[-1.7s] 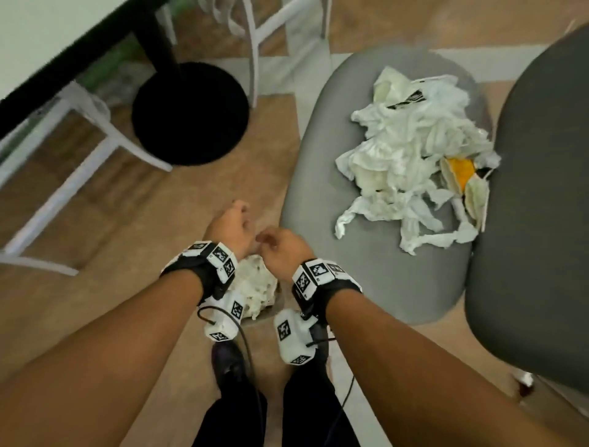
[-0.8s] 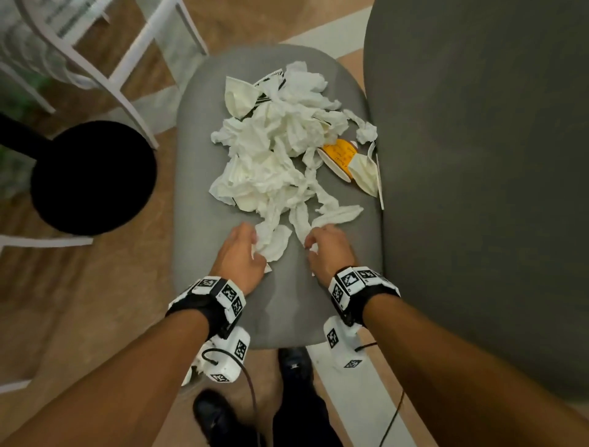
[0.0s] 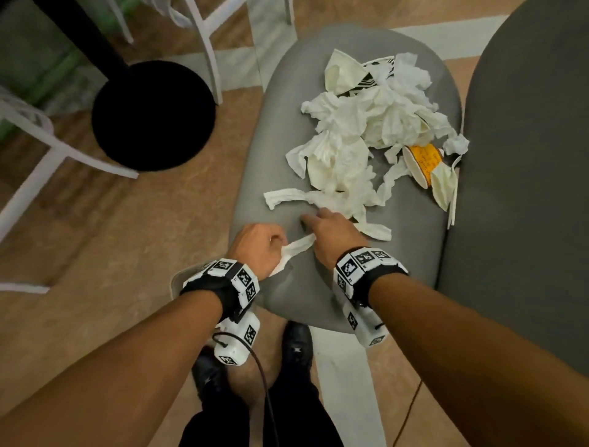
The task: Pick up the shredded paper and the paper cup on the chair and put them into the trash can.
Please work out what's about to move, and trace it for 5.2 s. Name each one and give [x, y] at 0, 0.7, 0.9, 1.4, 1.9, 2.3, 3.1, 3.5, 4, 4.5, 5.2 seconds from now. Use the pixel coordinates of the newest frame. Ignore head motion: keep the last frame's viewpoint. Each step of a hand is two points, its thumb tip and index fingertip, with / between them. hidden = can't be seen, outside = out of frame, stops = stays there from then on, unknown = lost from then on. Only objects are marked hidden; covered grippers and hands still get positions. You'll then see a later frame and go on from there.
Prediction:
white plastic fork with crushed paper: [445, 187] [445, 187] [445, 187] [445, 187] [445, 187] [445, 187] [445, 187] [453, 169] [434, 174] [408, 188] [239, 237]
bunch of white paper strips: [308, 230] [250, 225] [235, 235] [156, 286] [207, 291] [205, 293] hidden hidden hidden hidden hidden
crumpled white tissue: [333, 168] [333, 168] [333, 168] [333, 168] [333, 168] [333, 168] [334, 167] [328, 169] [331, 173] [322, 178] [224, 271]
left hand: [273, 240]/[286, 241] [247, 235]/[243, 236] [235, 236]/[239, 219] [159, 277]/[167, 281] [203, 321]/[213, 305] [197, 315]/[218, 299] [313, 191]/[325, 164] [332, 195]/[361, 163] [335, 189]/[360, 168] [331, 196]/[321, 197] [205, 257]/[204, 270]
right hand: [320, 237]/[304, 217] [252, 239]/[264, 220] [242, 247]/[243, 249] [161, 290]/[167, 282] [215, 316]/[220, 288] [216, 308]/[221, 293] [358, 197]/[353, 194] [418, 184]/[449, 161] [426, 188]/[457, 167] [410, 198]/[435, 183] [225, 255]/[247, 219]

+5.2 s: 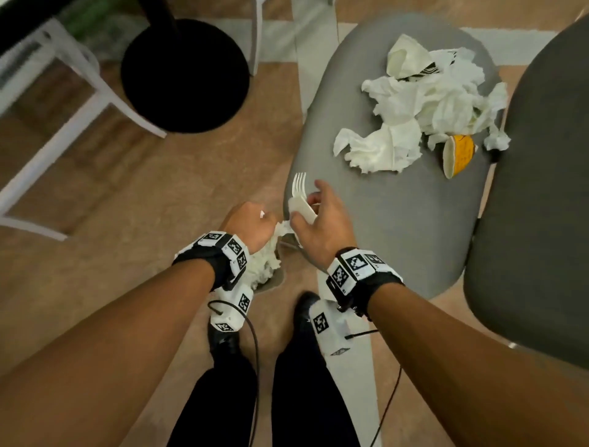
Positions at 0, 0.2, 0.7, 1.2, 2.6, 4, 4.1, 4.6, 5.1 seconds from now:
white plastic fork with crushed paper: [301, 200] [252, 219] [234, 243] hidden hidden hidden hidden hidden hidden
crumpled white tissue: [273, 232] [240, 251] [233, 266] hidden hidden hidden hidden hidden hidden
flattened white cup with tissue: [387, 147] [387, 147] hidden hidden [388, 149] [359, 172] [347, 180] [247, 204] [237, 252]
left hand: [270, 214]/[265, 227] [237, 239]/[241, 237] [223, 262]/[219, 240] [205, 251]/[203, 249] [384, 175]/[384, 136] [329, 194]/[340, 184] [324, 198]/[335, 186] [230, 229]/[237, 214] [228, 259]/[215, 242]
right hand: [296, 212]/[315, 183] [245, 232]/[258, 209] [229, 255]/[241, 231] [244, 279]/[242, 252] [400, 167]/[399, 174] [372, 174]/[371, 176] [356, 184]/[357, 183] [253, 211]/[260, 209] [244, 260]/[252, 259]

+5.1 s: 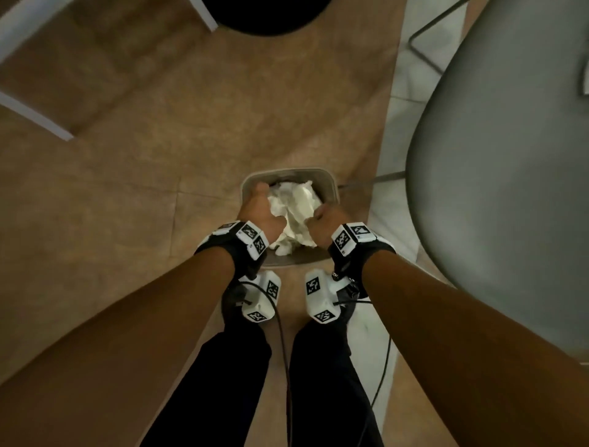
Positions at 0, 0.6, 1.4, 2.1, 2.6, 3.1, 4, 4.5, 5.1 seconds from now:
orange paper cup: outside outside outside outside [547, 163] [323, 180] hidden hidden hidden
flattened white cup with tissue: [296, 207] [309, 212] hidden hidden hidden hidden hidden hidden hidden
folded white tissue: outside outside outside [553, 161] [478, 164] [277, 184] hidden hidden hidden
left hand: [283, 214]/[269, 186] [294, 185]/[299, 181] outside outside [536, 143]/[496, 153] [277, 170]/[265, 179] [378, 104]/[381, 104] outside outside
right hand: [304, 221]/[311, 221] [324, 205]/[317, 219] outside outside [569, 179]/[583, 160] [316, 197]/[345, 170] [404, 156]/[391, 171] outside outside

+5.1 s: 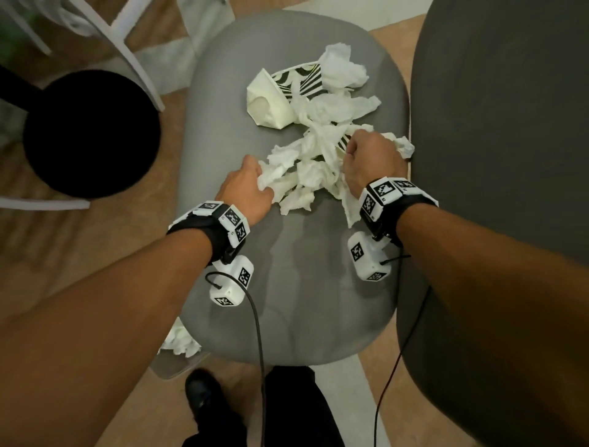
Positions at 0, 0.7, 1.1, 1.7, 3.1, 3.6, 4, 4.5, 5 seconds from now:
black-striped paper cup: [344, 145] [282, 246] [214, 294] [154, 277] [144, 337] hidden hidden hidden hidden
ragged white tissue clump: [281, 170] [233, 248] [215, 290] [182, 312] [159, 331] hidden hidden hidden hidden
twisted white paper strips: hidden hidden hidden [307, 249] [307, 249] [307, 249] [299, 257] [317, 213] [293, 228]
flat white paper strip: hidden [307, 166] [307, 166] [307, 166] [307, 166] [307, 166] [307, 166] [320, 166] [293, 208]
left hand: [265, 190]/[262, 178] [213, 274]/[203, 280] [188, 307]/[200, 289] [156, 324]/[163, 329] [130, 339]/[133, 324] [199, 294]/[202, 244] [257, 253]/[268, 235] [291, 201]/[293, 198] [287, 227]/[287, 212]
right hand: [355, 150]/[350, 151] [293, 247]/[308, 253] [221, 298]/[234, 298] [164, 266]/[177, 277] [151, 344]/[157, 343] [214, 305]/[213, 305] [308, 283]/[309, 230] [330, 212]/[330, 195] [288, 221]/[288, 199]

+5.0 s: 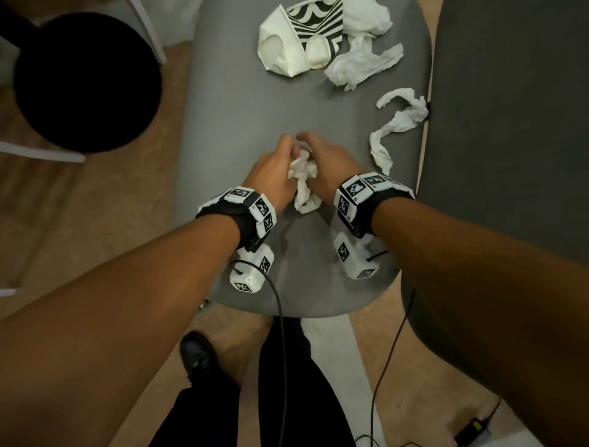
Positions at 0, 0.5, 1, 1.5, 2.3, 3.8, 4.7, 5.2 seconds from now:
twisted white paper strips: [303, 178] [152, 254] [140, 287] hidden hidden hidden hidden hidden
flat white paper strip: [302, 162] [170, 233] [153, 270] hidden hidden hidden hidden hidden
curled white paper strip: [399, 123] [399, 123] hidden hidden hidden [366, 126] [313, 168] [274, 223]
white tissue wad: [364, 43] [364, 43] hidden hidden hidden [369, 39] [301, 169] [265, 223]
left hand: [297, 175]/[298, 158] [139, 255]/[130, 259] [123, 307]/[130, 295] [137, 299]/[118, 277] [127, 309]/[116, 297] [349, 109]/[362, 90] [287, 175]/[294, 167] [252, 225]/[254, 223]
right hand: [299, 169]/[299, 148] [151, 245]/[147, 237] [163, 278]/[153, 272] [181, 295]/[183, 289] [176, 292]/[158, 271] [377, 136]/[381, 123] [304, 177]/[303, 170] [264, 229]/[257, 201]

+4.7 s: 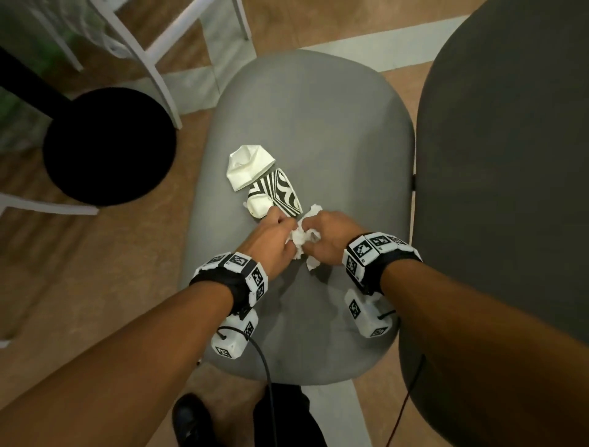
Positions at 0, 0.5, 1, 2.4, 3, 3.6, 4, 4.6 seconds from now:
crushed white paper cup: [248, 166] [248, 166] [248, 166] [248, 166] [264, 158] hidden hidden hidden
black-and-white patterned paper cup: [273, 194] [273, 194] [273, 194] [273, 194] [263, 210] [183, 239] [97, 342] [178, 331]
curled white paper strip: [312, 235] [272, 293] [123, 353] hidden hidden hidden hidden hidden
white tissue wad: [301, 238] [267, 292] [120, 356] [128, 362] hidden hidden hidden hidden
left hand: [288, 243]/[294, 235] [255, 294]/[257, 293] [111, 361]/[126, 344] [100, 328]/[87, 287] [247, 192]/[259, 159] [160, 249]/[161, 224] [85, 358]/[85, 343] [128, 350]/[123, 343]
right hand: [304, 246]/[303, 237] [266, 298]/[260, 269] [113, 368]/[121, 351] [121, 299]/[133, 285] [262, 226]/[264, 190] [173, 246]/[170, 218] [93, 350]/[96, 341] [187, 341]/[182, 334]

